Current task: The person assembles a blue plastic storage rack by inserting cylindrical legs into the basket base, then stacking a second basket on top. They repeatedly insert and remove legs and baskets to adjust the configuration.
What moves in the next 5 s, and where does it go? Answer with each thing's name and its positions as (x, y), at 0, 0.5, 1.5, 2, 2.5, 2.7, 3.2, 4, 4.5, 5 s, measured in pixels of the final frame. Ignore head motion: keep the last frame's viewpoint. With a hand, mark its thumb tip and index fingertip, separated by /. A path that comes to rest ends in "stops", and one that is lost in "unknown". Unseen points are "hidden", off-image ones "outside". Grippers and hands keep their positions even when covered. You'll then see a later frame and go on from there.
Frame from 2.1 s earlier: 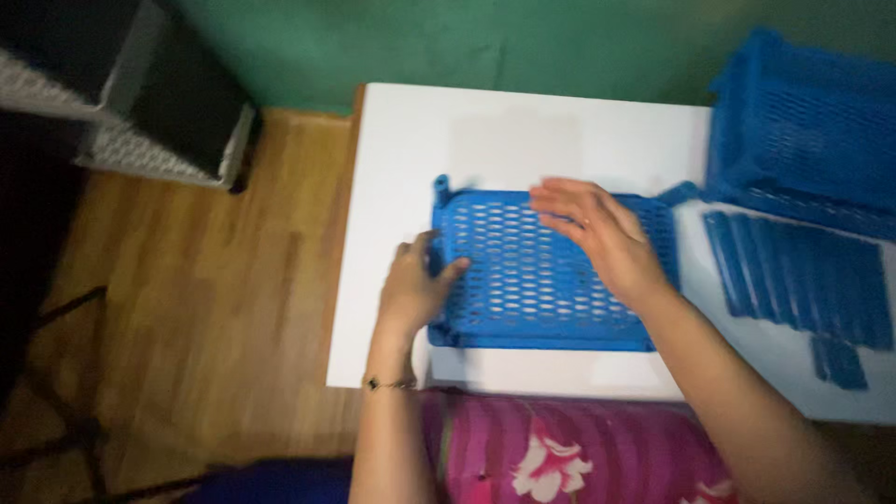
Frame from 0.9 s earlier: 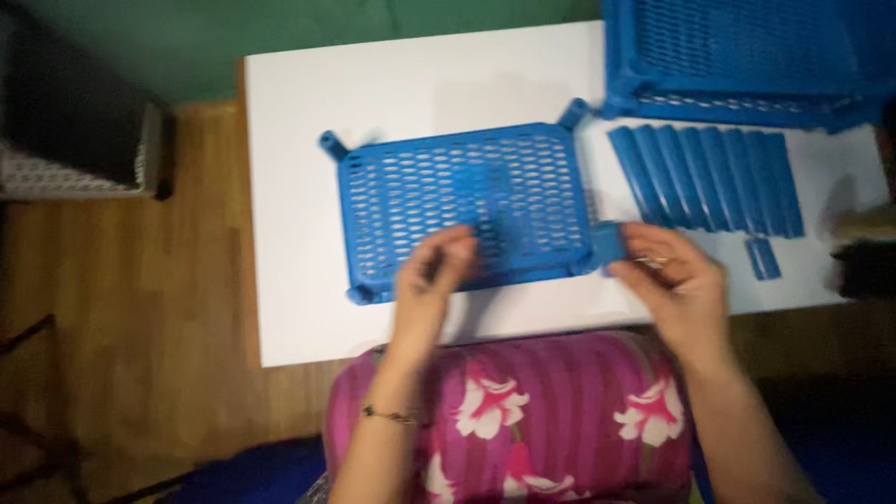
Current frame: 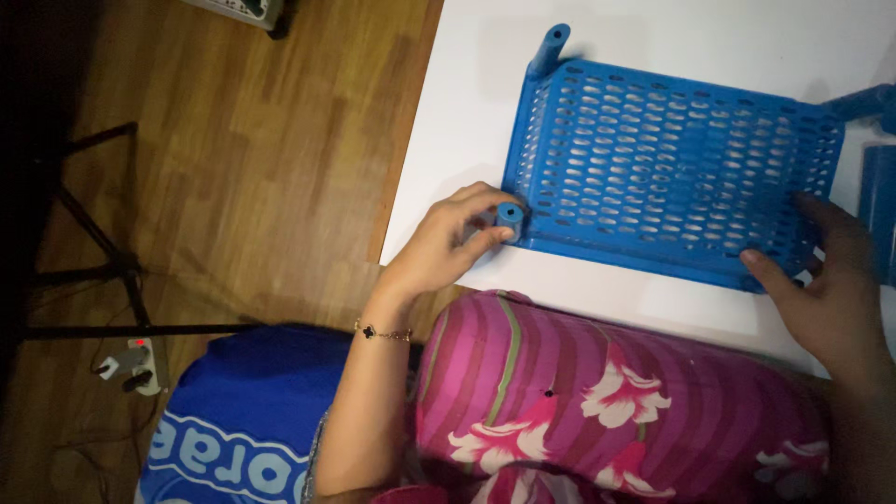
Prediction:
blue perforated plastic basket: (675, 171) (676, 169) (708, 192) (767, 177) (767, 177) (767, 177) (767, 177) (767, 177) (690, 165) (771, 214)
short blue plastic leg: (510, 218) (515, 232) (543, 225) (543, 225) (543, 225) (543, 225) (543, 225) (543, 225) (507, 194) (498, 110)
short blue plastic leg: outside outside outside outside (893, 297) (865, 291) (859, 292) (819, 287) (749, 276) outside
left hand: (510, 235)/(521, 209) (517, 229)/(528, 218) (458, 205)/(459, 191) (677, 265)/(683, 268) (769, 321)/(768, 304) (781, 340)/(783, 319) (795, 345)/(815, 311) (828, 355)/(857, 285) (525, 219)/(510, 165) (485, 122)/(476, 84)
right hand: (749, 260)/(807, 201) (748, 256)/(810, 197) (792, 275)/(841, 231) outside (888, 313)/outside (863, 306)/(880, 279) (852, 302)/(878, 271) (810, 314)/(828, 300) (731, 297)/(763, 256) (881, 309)/outside

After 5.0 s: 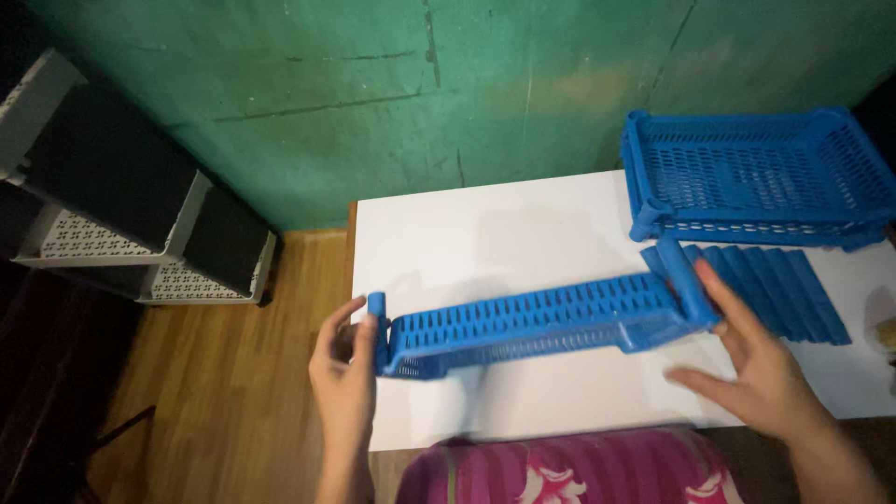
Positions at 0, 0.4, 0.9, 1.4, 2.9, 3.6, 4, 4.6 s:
blue perforated plastic basket: (532, 325) (532, 366) (539, 359) (531, 306) (528, 300) (528, 300) (528, 300) (556, 299)
long blue plastic tube: hidden hidden hidden hidden (667, 280) (710, 286) (571, 304) (395, 206)
left hand: (368, 320)/(362, 299) (373, 307)/(395, 295) (410, 270)/(414, 292) (390, 262)/(395, 257) (375, 319)/(379, 309) (380, 313)/(382, 302) (553, 303)/(553, 302) (386, 215)/(376, 198)
right hand: (674, 359)/(700, 272) (647, 299)/(650, 268) (643, 242)/(636, 261) (636, 232)/(618, 240) (698, 310)/(703, 298) (705, 323)/(709, 302) (599, 326)/(591, 308) (658, 324)/(691, 282)

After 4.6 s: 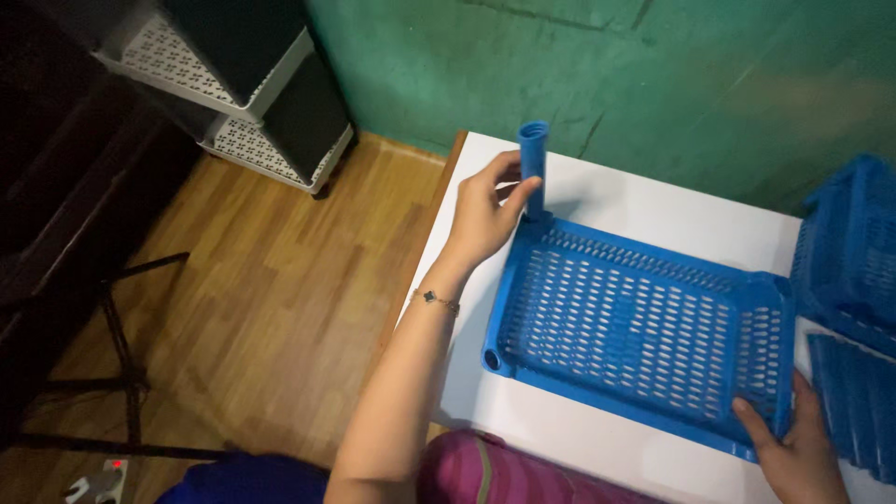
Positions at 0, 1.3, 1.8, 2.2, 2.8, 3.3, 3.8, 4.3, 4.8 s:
blue perforated plastic basket: (637, 333) (658, 333) (667, 332) (654, 327) (657, 320) (668, 322) (652, 325) stops
long blue plastic tube: (533, 171) (560, 181) stops
long blue plastic tube: (829, 385) (829, 384) (845, 405) outside (889, 259) outside (866, 265) stops
long blue plastic tube: (840, 380) (840, 380) (840, 380) (840, 380) hidden hidden (863, 386) (854, 411) (728, 388)
left hand: (535, 180)/(530, 156) (607, 341)/(620, 330) (698, 425)/(686, 390) (688, 432)/(678, 403) (697, 407)/(680, 380) (695, 392)/(686, 380) (640, 337)/(656, 342) (675, 354)/(690, 356) (720, 430)/(720, 398)
right hand: (737, 406)/(792, 379) (811, 411)/(844, 402) (831, 432)/(825, 415) outside (845, 267)/(875, 255) (839, 274)/(884, 255) (845, 416)/(887, 407) (868, 438)/(843, 418) (727, 427)/(735, 397)

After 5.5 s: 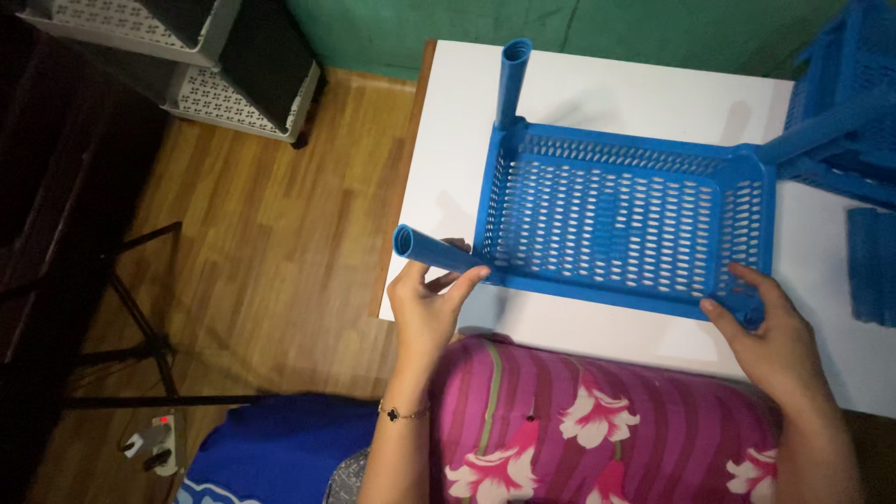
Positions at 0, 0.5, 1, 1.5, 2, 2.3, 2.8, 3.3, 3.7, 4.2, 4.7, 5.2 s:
blue perforated plastic basket: (623, 224) (621, 224) (621, 218) (620, 223) (605, 216) (594, 214) (594, 214) (594, 214) (604, 201) (615, 203) (608, 218) (616, 223)
long blue plastic tube: (437, 252) (480, 272) (473, 273) (477, 270) (476, 258) (484, 254) stops
long blue plastic tube: (864, 263) (864, 263) (864, 263) (864, 263) (864, 263) (864, 263) (856, 250) outside (863, 296) (864, 281) (807, 289) (818, 304)
left hand: (485, 265)/(461, 245) (500, 272)/(474, 262) (503, 262)/(473, 266) (514, 245)/(489, 256) (514, 252)/(480, 226) (562, 318)/(514, 292) (674, 295)/(662, 266) (658, 239)/(672, 239) (700, 257)/(701, 258) (702, 268)/(699, 266) (694, 312)/(698, 286) (693, 315)/(698, 289)
right hand: (708, 305)/(741, 269) (705, 305)/(739, 267) (708, 307)/(739, 265) (709, 305)/(742, 262) (710, 298)/(729, 265) (819, 288)/(848, 267) (827, 281)/(869, 262) (851, 307)/(859, 291) (765, 281)/(808, 281) outside (833, 244)/(808, 281) outside/(872, 236)

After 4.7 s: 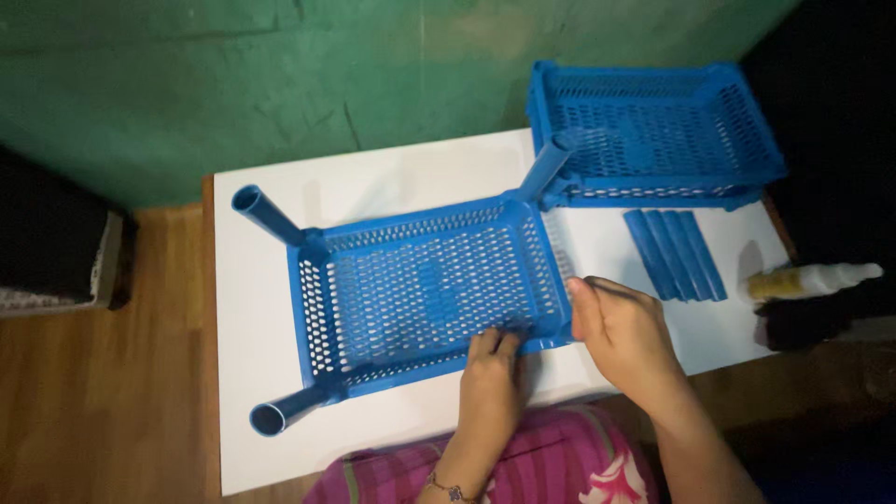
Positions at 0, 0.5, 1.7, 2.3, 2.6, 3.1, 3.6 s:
blue perforated plastic basket: (431, 297) (434, 302) (430, 308) (368, 477) stops
blue perforated plastic basket: (654, 129) (654, 129) (766, 65) (585, 200) (525, 209) (445, 234) (443, 241)
left hand: (527, 363)/(521, 337) (529, 364)/(524, 339) (534, 373)/(524, 343) (442, 364)/(403, 357) (317, 379)/(291, 403) (286, 366)/(250, 383) (289, 355)/(253, 362)
right hand: (577, 282)/(580, 316) (664, 251)/(624, 247) (755, 148)/(736, 142) (613, 295)/(602, 262) (676, 313)/(690, 283) (645, 258)/(640, 237) (629, 253)/(621, 234)

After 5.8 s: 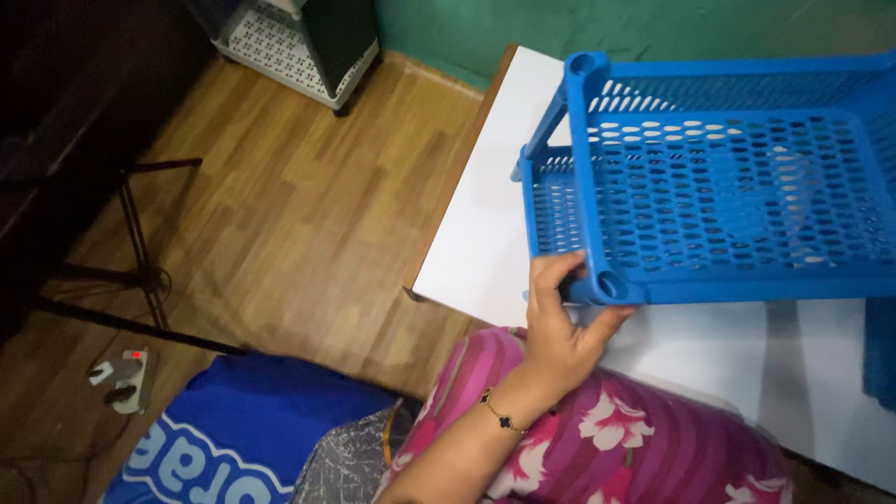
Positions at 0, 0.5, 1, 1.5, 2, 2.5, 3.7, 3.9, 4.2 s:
blue perforated plastic basket: (563, 210) (563, 210) (563, 210) (563, 210) (698, 257) (654, 242) (661, 260) (639, 264) (641, 266)
blue perforated plastic basket: (749, 189) (763, 191) (761, 197) (775, 162) (766, 167) (757, 157) (771, 152) (729, 174) (724, 183)
left hand: (632, 308)/(573, 255) (650, 336)/(632, 280) (605, 299)/(610, 255) (814, 357)/(781, 285) (868, 399)/(858, 342) (755, 319)/(761, 306) (728, 320)/(696, 281) (784, 357)/(748, 288) (820, 350)/(779, 307)

